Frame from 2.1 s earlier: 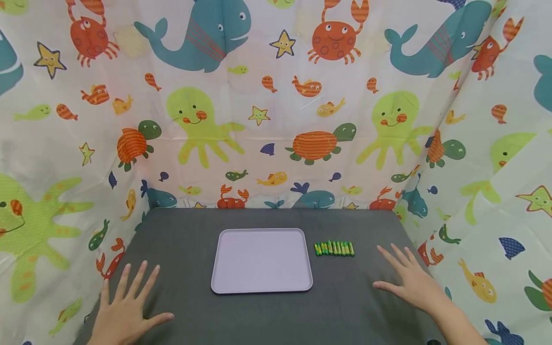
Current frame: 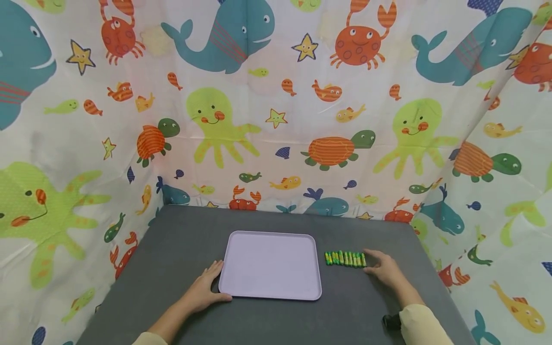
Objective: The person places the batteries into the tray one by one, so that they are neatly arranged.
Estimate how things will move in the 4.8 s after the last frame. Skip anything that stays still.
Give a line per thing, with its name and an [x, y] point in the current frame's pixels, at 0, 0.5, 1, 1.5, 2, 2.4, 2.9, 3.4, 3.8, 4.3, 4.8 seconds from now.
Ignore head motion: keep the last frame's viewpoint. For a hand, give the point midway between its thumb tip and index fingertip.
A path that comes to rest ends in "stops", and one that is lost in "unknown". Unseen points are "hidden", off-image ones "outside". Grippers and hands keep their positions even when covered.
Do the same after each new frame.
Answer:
green and yellow battery: [363, 260] [367, 261] [360, 255] [348, 247] [331, 242] [320, 240] [303, 240] [284, 239] [271, 245] [258, 250] [249, 257]
right hand: [364, 259] [366, 261] [360, 254] [348, 246] [331, 241] [320, 240] [303, 240] [285, 240] [272, 245] [260, 250] [251, 258]

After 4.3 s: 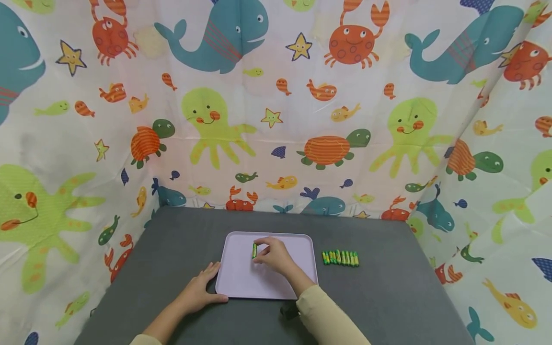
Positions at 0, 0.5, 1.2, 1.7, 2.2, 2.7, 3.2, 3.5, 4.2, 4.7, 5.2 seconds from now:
green and yellow battery: [254, 250] [246, 258] stops
right hand: [256, 251] [248, 258] [247, 254] [255, 244] [274, 242] [296, 244] [321, 243] [340, 243] [356, 256] stops

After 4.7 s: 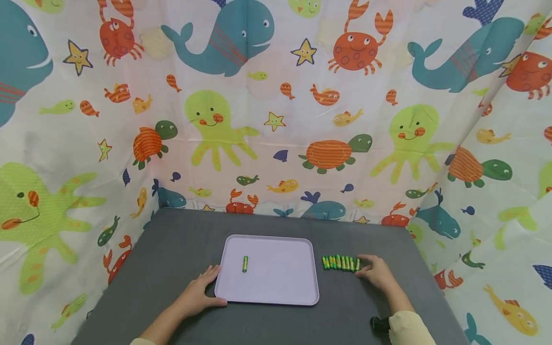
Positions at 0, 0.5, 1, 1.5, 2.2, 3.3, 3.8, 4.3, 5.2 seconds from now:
green and yellow battery: [358, 265] [358, 260] [343, 251] [321, 247] [290, 246] [250, 263] stops
right hand: [358, 264] [358, 260] [343, 249] [321, 246] [290, 246] [252, 262] [259, 256] [287, 244] [341, 250]

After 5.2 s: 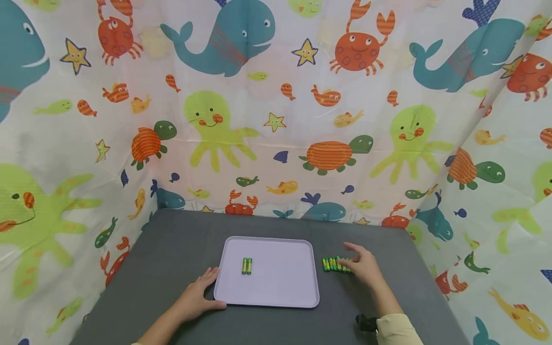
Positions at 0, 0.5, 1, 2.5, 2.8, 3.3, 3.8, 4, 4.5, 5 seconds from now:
green and yellow battery: [353, 265] [353, 265] [354, 266] [309, 248] [296, 247] [273, 251] [263, 257] [258, 262] [255, 267] [256, 267]
right hand: [342, 251] [353, 265] [355, 266] [309, 247] [297, 248] [274, 249] [264, 257] [260, 262] [257, 266] [270, 254]

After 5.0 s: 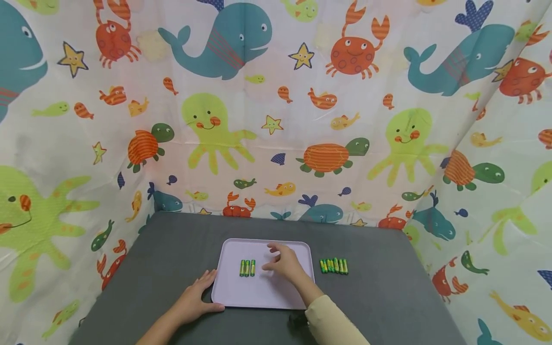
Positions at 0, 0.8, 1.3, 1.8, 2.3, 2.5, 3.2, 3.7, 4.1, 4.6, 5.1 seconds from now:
green and yellow battery: [345, 266] [345, 266] [345, 266] [345, 266] [349, 267] [349, 265] [325, 252] [293, 253] [273, 256] [260, 266] [258, 268]
right hand: [267, 255] [318, 251] [340, 258] [346, 265] [349, 266] [349, 264] [326, 251] [294, 252] [275, 256] [262, 266] [259, 266]

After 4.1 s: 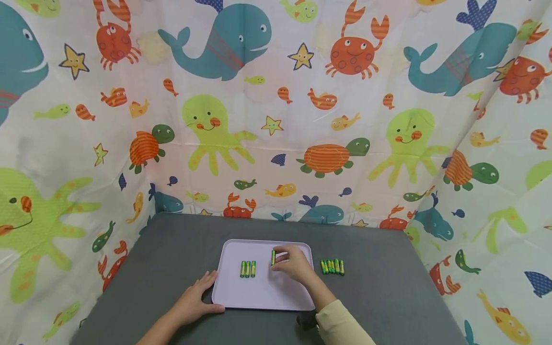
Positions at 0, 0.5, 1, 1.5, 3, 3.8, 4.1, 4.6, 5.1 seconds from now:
green and yellow battery: [273, 257] [260, 267] stops
green and yellow battery: [342, 267] [342, 267] [342, 267] [342, 267] [344, 267] [326, 251] [312, 252] [280, 258] [262, 269]
right hand: [275, 257] [262, 267] [260, 267] [285, 255] [344, 266] [326, 251] [313, 251] [281, 258] [263, 269]

